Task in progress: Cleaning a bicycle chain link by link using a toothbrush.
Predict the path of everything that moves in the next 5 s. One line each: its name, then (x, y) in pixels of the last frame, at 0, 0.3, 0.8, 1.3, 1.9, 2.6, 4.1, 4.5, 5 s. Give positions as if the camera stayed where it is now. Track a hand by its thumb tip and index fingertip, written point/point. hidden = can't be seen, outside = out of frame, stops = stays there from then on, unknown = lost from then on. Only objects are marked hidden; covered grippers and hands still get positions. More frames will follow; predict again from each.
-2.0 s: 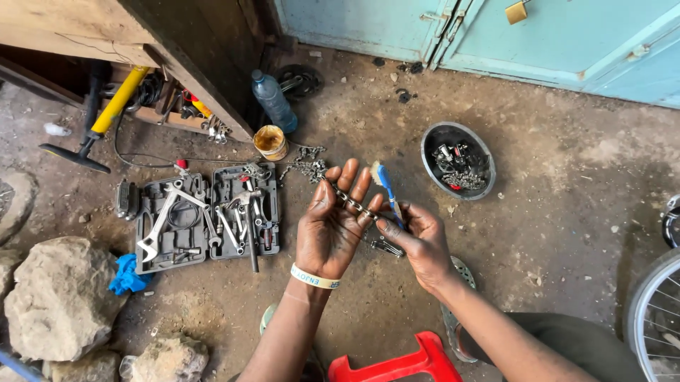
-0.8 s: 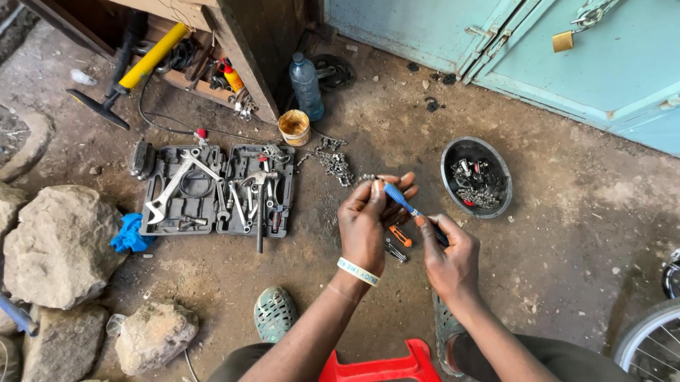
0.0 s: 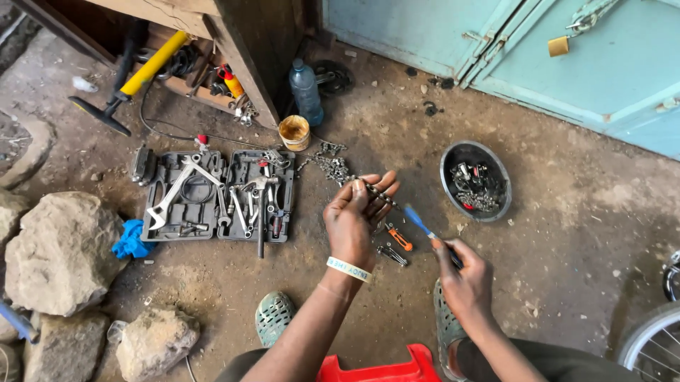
blue toothbrush: (429, 233) (413, 217) (409, 229) (437, 204) (462, 192) hidden (404, 222) (415, 227) (419, 233)
short piece of bicycle chain: (378, 193) (384, 193) (378, 196) (398, 195) (393, 202) (376, 199) (370, 191) (379, 201) (385, 204)
left hand: (359, 180)/(379, 178) (386, 189)/(399, 183) (369, 183)/(385, 173) (392, 191)/(404, 173) (380, 190)/(394, 189) (368, 191)/(381, 188) (366, 183)/(379, 185) (378, 202)/(389, 198) (382, 202)/(398, 201)
right hand: (438, 244)/(432, 252) (422, 229)/(421, 234) (419, 241)/(427, 252) (412, 219)/(415, 219) (438, 207)/(435, 222) (385, 231)/(391, 233) (421, 240)/(420, 233) (430, 246)/(426, 243) (438, 254)/(433, 252)

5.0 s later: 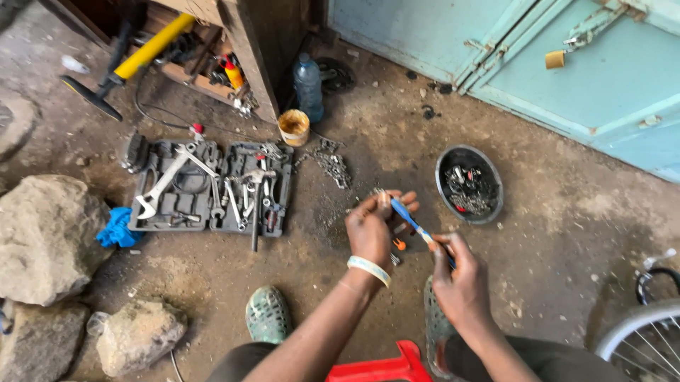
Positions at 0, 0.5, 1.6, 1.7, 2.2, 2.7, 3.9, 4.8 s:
blue toothbrush: (419, 229) (416, 221) (443, 211) (442, 205) (444, 199) (428, 213) (427, 223) (429, 208)
short piece of bicycle chain: (387, 199) (394, 196) (390, 195) (397, 195) (408, 197) (399, 190) (384, 190) (391, 194)
left hand: (384, 197)/(399, 197) (394, 189)/(406, 186) (378, 183)/(392, 171) (388, 186)/(399, 171) (406, 190)/(419, 176) (406, 186)/(412, 179) (377, 182)/(386, 182) (386, 184)/(397, 178)
right hand: (437, 249)/(432, 247) (427, 232)/(416, 237) (439, 227)/(429, 222) (418, 228)/(420, 217) (423, 221)/(421, 226) (432, 226)/(426, 236) (438, 240)/(431, 259) (439, 223)/(429, 245)

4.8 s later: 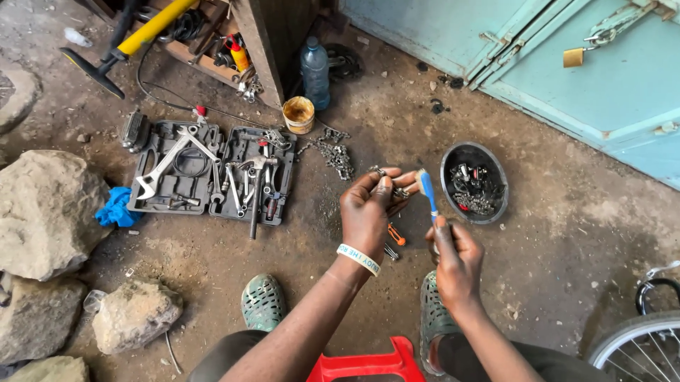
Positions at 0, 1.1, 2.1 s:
blue toothbrush: (432, 205) (454, 179) (511, 167)
short piece of bicycle chain: (394, 188) (397, 173) (410, 196)
left hand: (389, 178)/(401, 172) (395, 168)/(408, 157) (407, 193)/(411, 211)
right hand: (442, 221)/(430, 243) (436, 200)/(433, 210) (486, 189)/(475, 202)

